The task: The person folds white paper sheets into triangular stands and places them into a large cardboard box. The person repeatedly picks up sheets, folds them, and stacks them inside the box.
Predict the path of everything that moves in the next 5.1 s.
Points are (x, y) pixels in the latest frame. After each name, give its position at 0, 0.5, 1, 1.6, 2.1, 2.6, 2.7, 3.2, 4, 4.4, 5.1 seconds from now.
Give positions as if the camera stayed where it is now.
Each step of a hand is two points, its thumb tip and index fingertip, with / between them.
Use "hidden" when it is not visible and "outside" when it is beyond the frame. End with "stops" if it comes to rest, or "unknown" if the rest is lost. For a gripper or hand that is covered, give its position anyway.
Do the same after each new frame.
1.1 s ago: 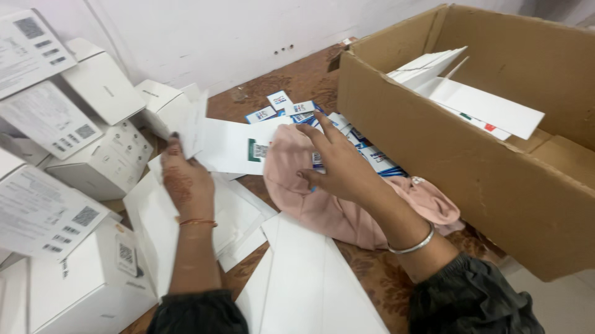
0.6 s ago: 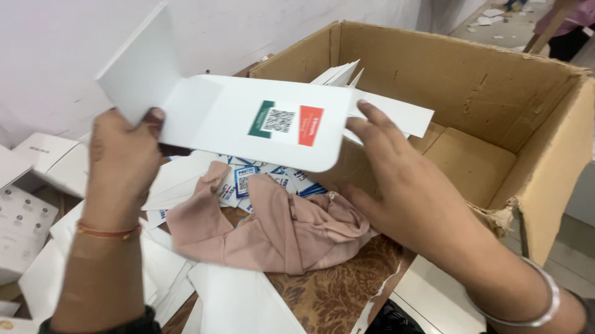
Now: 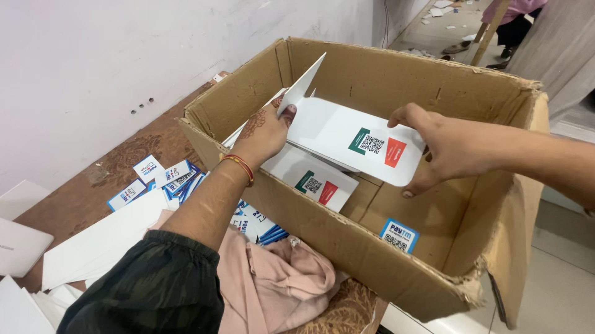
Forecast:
white folded stand with green and red QR label: (346, 137) (295, 172) (295, 172) (293, 173) (294, 176) (298, 170) (293, 175) (293, 168) (291, 200) stops
pink cloth: (270, 278) (270, 278) (270, 278) (270, 278) (270, 278) (270, 278) (270, 278) (270, 278) (270, 278) (215, 280) (227, 256)
glossy white rectangular sheet: (28, 331) (28, 331) (28, 331) (28, 331) (28, 331) (28, 331) (28, 331) (28, 331) (28, 331) (51, 329) outside
blue Paytm QR card: (398, 238) (398, 238) (398, 238) (398, 238) (398, 238) (398, 238) (398, 238) (405, 249) hidden hidden hidden
left hand: (292, 109)/(284, 102) (270, 121)/(269, 119) (267, 141)/(286, 123) (270, 136)/(279, 124) (265, 143)/(272, 133) (267, 135)/(277, 133) (268, 131)/(276, 132) (277, 141)/(278, 124) (124, 208)/(120, 189) (54, 326)/outside outside
right hand: (405, 191)/(395, 125) (339, 175)/(308, 156) (368, 171)/(334, 129) (353, 222)/(291, 172) (356, 203)/(330, 138) (363, 189)/(320, 148) (359, 197)/(320, 153) (385, 236)/(377, 215) (189, 190)/(203, 174) (146, 330)/(144, 289) (139, 247)/(136, 230)

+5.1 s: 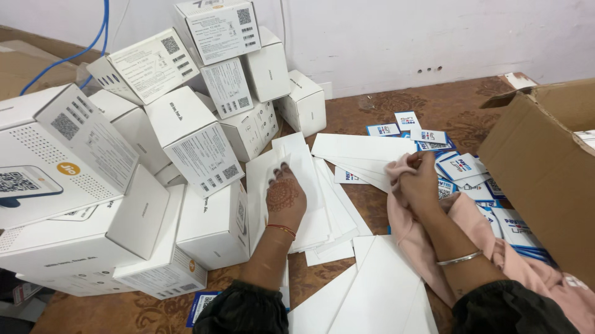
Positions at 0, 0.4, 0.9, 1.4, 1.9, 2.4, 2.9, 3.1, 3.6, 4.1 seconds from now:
pink cloth: (451, 232) (470, 232) (468, 215) (465, 232) (468, 248) (470, 250) (453, 270) stops
glossy white rectangular sheet: (302, 186) (360, 190) (374, 220) (360, 203) (348, 183) (322, 153) (330, 141) (355, 116) (569, 149) outside
left hand: (293, 183)/(280, 161) (345, 150)/(350, 144) (356, 175)/(359, 175) (334, 169)/(340, 166) (318, 163)/(321, 157) (297, 148)/(290, 135) (307, 131)/(303, 121) (351, 143)/(339, 129) (588, 141)/(550, 118) outside
right hand: (401, 173)/(405, 159) (412, 164)/(418, 132) (363, 164)/(371, 141) (341, 216)/(345, 182) (348, 231)/(373, 191) (361, 209)/(386, 188) (385, 182)/(382, 174) (415, 155)/(401, 160) (445, 143)/(420, 155) (430, 157)/(410, 172)

